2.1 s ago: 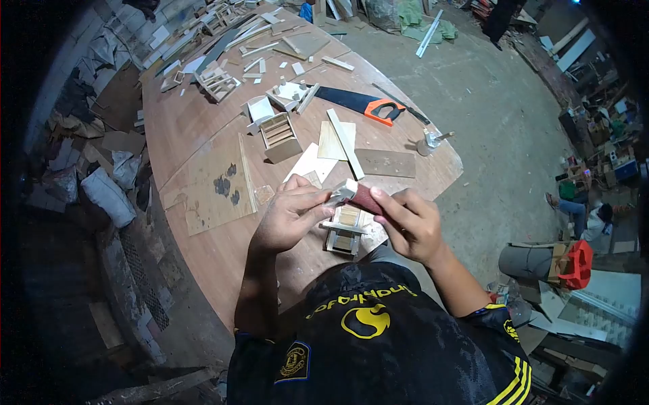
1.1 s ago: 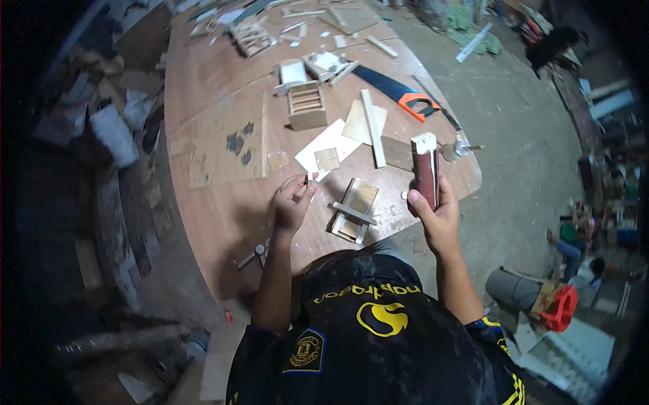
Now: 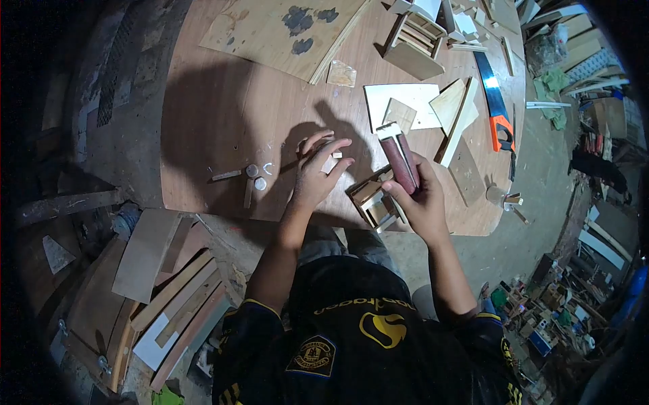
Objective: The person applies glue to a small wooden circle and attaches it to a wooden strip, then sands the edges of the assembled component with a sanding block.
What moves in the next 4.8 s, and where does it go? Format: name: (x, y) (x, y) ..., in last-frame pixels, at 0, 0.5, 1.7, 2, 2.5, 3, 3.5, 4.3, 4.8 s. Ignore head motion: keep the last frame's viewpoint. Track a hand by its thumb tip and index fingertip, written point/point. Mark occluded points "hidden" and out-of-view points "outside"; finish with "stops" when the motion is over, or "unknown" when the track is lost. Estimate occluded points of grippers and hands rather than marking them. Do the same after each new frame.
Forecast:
sanding block wrapped in dark red sandpaper: (399, 158) (337, 153) (327, 139) (337, 154) (333, 141) (335, 142) (339, 142) (359, 134) (334, 144)
left hand: (347, 160)/(346, 144) (332, 164)/(336, 155) (331, 158)/(335, 146) (335, 159)/(339, 148) (334, 158)/(336, 149) (335, 159)/(338, 146) (338, 159)/(340, 145) (339, 153)/(341, 141) (334, 146)/(340, 134)
right hand: (385, 185)/(398, 154) (350, 177)/(347, 141) (344, 170)/(337, 133) (353, 181)/(346, 144) (348, 173)/(343, 136) (348, 173)/(346, 135) (354, 173)/(351, 137) (373, 162)/(369, 128) (352, 169)/(344, 134)

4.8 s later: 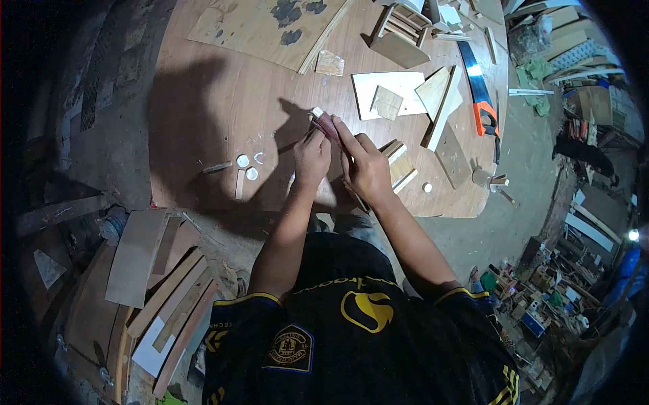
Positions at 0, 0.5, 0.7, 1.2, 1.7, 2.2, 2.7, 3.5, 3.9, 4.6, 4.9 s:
sanding block wrapped in dark red sandpaper: (328, 129) (353, 121) (345, 131) (341, 141) (338, 136) (338, 143) (324, 138) (354, 133) (373, 130) (321, 145) (369, 133)
left hand: (326, 132)/(331, 121) (331, 141)/(334, 128) (330, 143)/(332, 132) (328, 148)/(330, 136) (324, 144)/(325, 131) (329, 144)/(332, 133) (329, 145)/(328, 138) (328, 146)/(331, 133) stops
right hand: (346, 153)/(338, 118) (363, 142)/(364, 110) (354, 154)/(354, 121) (348, 161)/(361, 127) (342, 155)/(353, 126) (359, 168)/(349, 143) (344, 152)/(338, 132) (368, 144)/(364, 129) (385, 141)/(383, 127) (350, 146)/(344, 134) (382, 141)/(377, 128)

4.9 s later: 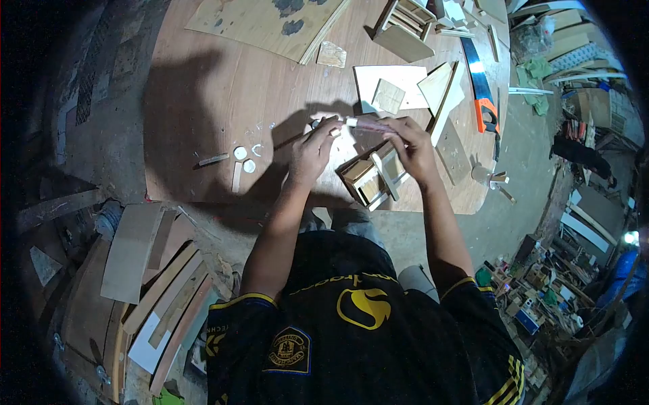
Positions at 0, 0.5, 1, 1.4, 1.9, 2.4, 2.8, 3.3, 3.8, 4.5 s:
sanding block wrapped in dark red sandpaper: (372, 126) (380, 123) (378, 124) (341, 129) (331, 117) (329, 123) (330, 126) (335, 133) (319, 119) (330, 122)
right hand: (385, 134)/(381, 121) (389, 132)/(386, 118) (385, 134)/(381, 121) (364, 136)/(358, 120) (345, 138)/(350, 114) (342, 145)/(346, 121) (342, 148)/(346, 124) (347, 155)/(350, 131) (335, 144)/(336, 119) (345, 145)/(347, 121)

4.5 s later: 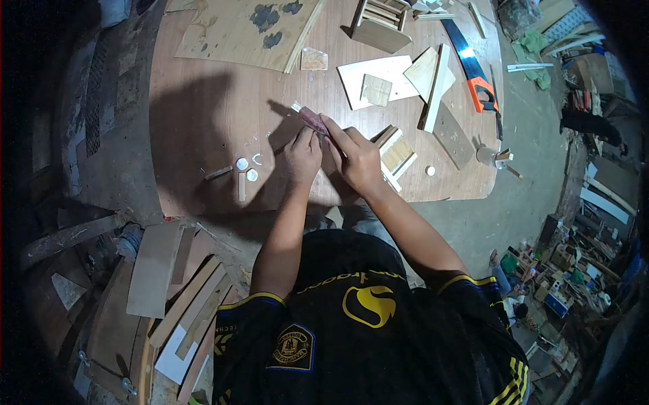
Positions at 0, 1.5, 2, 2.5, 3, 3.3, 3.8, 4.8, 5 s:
sanding block wrapped in dark red sandpaper: (314, 123) (439, 164) stops
pale wooden strip: hidden (427, 233) (448, 255) (419, 238) (319, 201) (281, 168) (270, 142) (200, 112) (212, 133)
small wooden disc: hidden hidden hidden hidden hidden (336, 202) (321, 157) (325, 142) (374, 154)
left hand: (315, 131)/(316, 122) (436, 221)/(418, 176) (458, 250)/(442, 204) (423, 230)/(412, 197) (284, 202)/(292, 168) (227, 156)/(260, 141) (234, 138)/(258, 122) (157, 124)/(172, 84) (176, 151)/(184, 90)
right hand: (331, 143)/(327, 119) (441, 181)/(452, 164) (463, 181)/(465, 163) (435, 274)/(430, 240) (367, 228)/(370, 202) (320, 211)/(329, 185) (297, 171)/(314, 137) (330, 168)/(322, 115) (366, 187)/(380, 121)

